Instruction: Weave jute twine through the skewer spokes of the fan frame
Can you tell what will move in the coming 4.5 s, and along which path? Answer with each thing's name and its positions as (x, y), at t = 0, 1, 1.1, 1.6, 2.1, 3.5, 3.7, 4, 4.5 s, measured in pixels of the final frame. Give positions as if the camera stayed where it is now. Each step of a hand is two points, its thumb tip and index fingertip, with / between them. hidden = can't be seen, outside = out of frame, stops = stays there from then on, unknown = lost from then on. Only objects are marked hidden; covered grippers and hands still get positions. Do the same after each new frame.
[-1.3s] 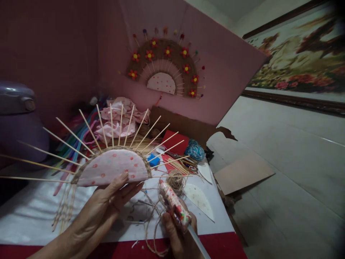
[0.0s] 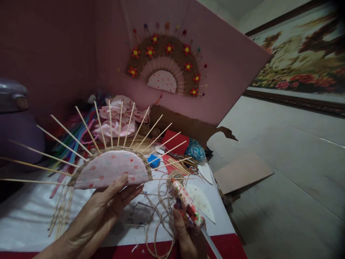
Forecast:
floral-patterned hot glue gun: (188, 206) (184, 207) (183, 207) (182, 206) (183, 206) hidden (229, 196) (207, 207) (234, 251)
jute twine strand: (159, 222) (159, 222) (159, 222) (159, 222) (159, 222) (159, 222) (159, 222) (159, 222) (169, 226)
right hand: (176, 221)/(178, 203) (176, 222)/(175, 207) (175, 222)/(173, 209) (175, 222)/(177, 205) (174, 221)/(174, 206) unknown

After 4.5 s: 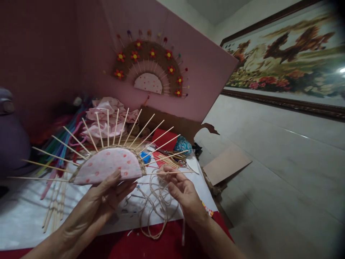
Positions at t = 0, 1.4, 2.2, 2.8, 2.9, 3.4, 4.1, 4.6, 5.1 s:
right hand: (168, 182)/(165, 172) (167, 177)/(167, 176) (166, 176)/(165, 176) (163, 181)/(163, 181) (163, 182)/(163, 181) (165, 180)/(167, 179) (163, 179)/(166, 180) (162, 179)/(165, 180) (163, 179)/(164, 178)

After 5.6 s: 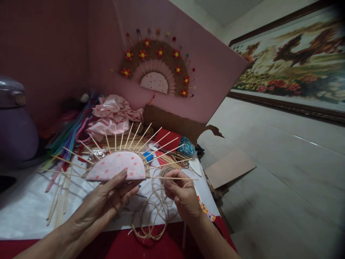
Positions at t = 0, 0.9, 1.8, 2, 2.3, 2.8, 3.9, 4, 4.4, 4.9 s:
semicircular pink fan frame with skewer spokes: (117, 163) (120, 165) (115, 168) stops
jute twine strand: (157, 204) (157, 206) (154, 209) stops
left hand: (127, 176)/(131, 170) (147, 196)/(141, 213) (155, 180)/(156, 183) (154, 180)/(155, 183) (155, 180)/(155, 183) (153, 180)/(157, 183) (151, 181)/(157, 180) (151, 181)/(157, 180) (152, 183)/(157, 183) (153, 183)/(157, 183)
right hand: (166, 180)/(168, 181) (168, 174)/(165, 179) (161, 182)/(160, 182) (160, 183)/(160, 183) (159, 184)/(161, 183) (158, 185)/(161, 184) (159, 186)/(162, 190) (160, 186)/(162, 191) (160, 188)/(158, 187) (160, 188)/(159, 186)

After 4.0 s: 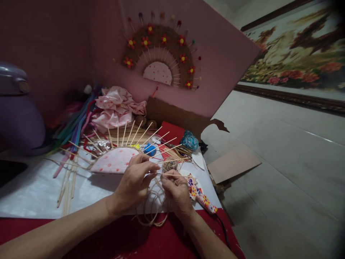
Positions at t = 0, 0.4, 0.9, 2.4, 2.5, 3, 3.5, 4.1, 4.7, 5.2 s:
jute twine strand: (155, 197) (155, 198) (156, 198) (158, 200) (158, 199) (157, 200) (159, 201) (160, 203) (158, 188) (160, 190)
left hand: (153, 172)/(159, 171) (154, 173)/(159, 173) (155, 173)/(159, 174) (156, 181)/(162, 180) (154, 180)/(161, 178) (159, 178)/(162, 178) (160, 182)/(164, 177) (165, 194)/(165, 177) (172, 234)/(159, 250) (170, 225)/(165, 237)
right hand: (162, 177)/(164, 181) (162, 178)/(160, 177) (162, 178)/(161, 177) (165, 181)/(163, 182) (165, 181)/(163, 181) (165, 181)/(164, 174) (166, 179)/(164, 175) (170, 177)/(164, 185) (170, 174)/(164, 184) (173, 172)/(166, 180)

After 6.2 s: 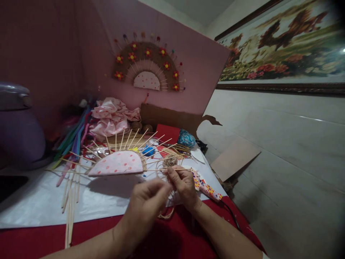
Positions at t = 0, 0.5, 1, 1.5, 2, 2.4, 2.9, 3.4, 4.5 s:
jute twine strand: (167, 199) (162, 193) (164, 193) (163, 194) (164, 194) (169, 193) (171, 195) (169, 195) (166, 179)
left hand: (174, 192)/(172, 207) (155, 169)/(159, 163) (157, 174)/(160, 170) (157, 173)/(159, 173) (158, 177)/(162, 167) (165, 198)/(164, 213) (166, 195)/(169, 205) (165, 184)/(167, 194) (178, 193)/(177, 200)
right hand: (169, 168)/(163, 178) (171, 167)/(163, 176) (172, 167)/(164, 180) (172, 168)/(169, 186) (172, 167)/(165, 182) (172, 167)/(169, 184) (172, 166)/(165, 175) (173, 166)/(171, 184) (173, 166)/(166, 177)

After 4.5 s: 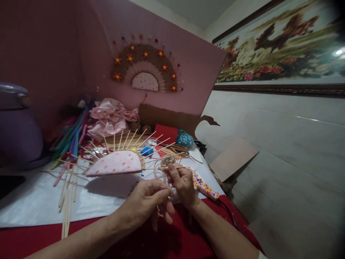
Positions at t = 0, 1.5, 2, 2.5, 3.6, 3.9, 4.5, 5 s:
jute twine strand: (163, 178) (164, 192) (161, 192) (161, 192) (160, 192) (161, 192) (160, 192) (164, 190)
left hand: (174, 190)/(173, 198) (163, 176)/(161, 184) (156, 172)/(157, 169) (155, 171)/(157, 172) (157, 172)/(158, 167) (156, 170)/(157, 172) stops
right hand: (170, 165)/(163, 175) (170, 165)/(169, 182) (168, 166)/(167, 183) (168, 167)/(167, 185) (168, 167)/(166, 185) (168, 167)/(167, 185) (168, 168)/(168, 186) (202, 150)/(194, 152)

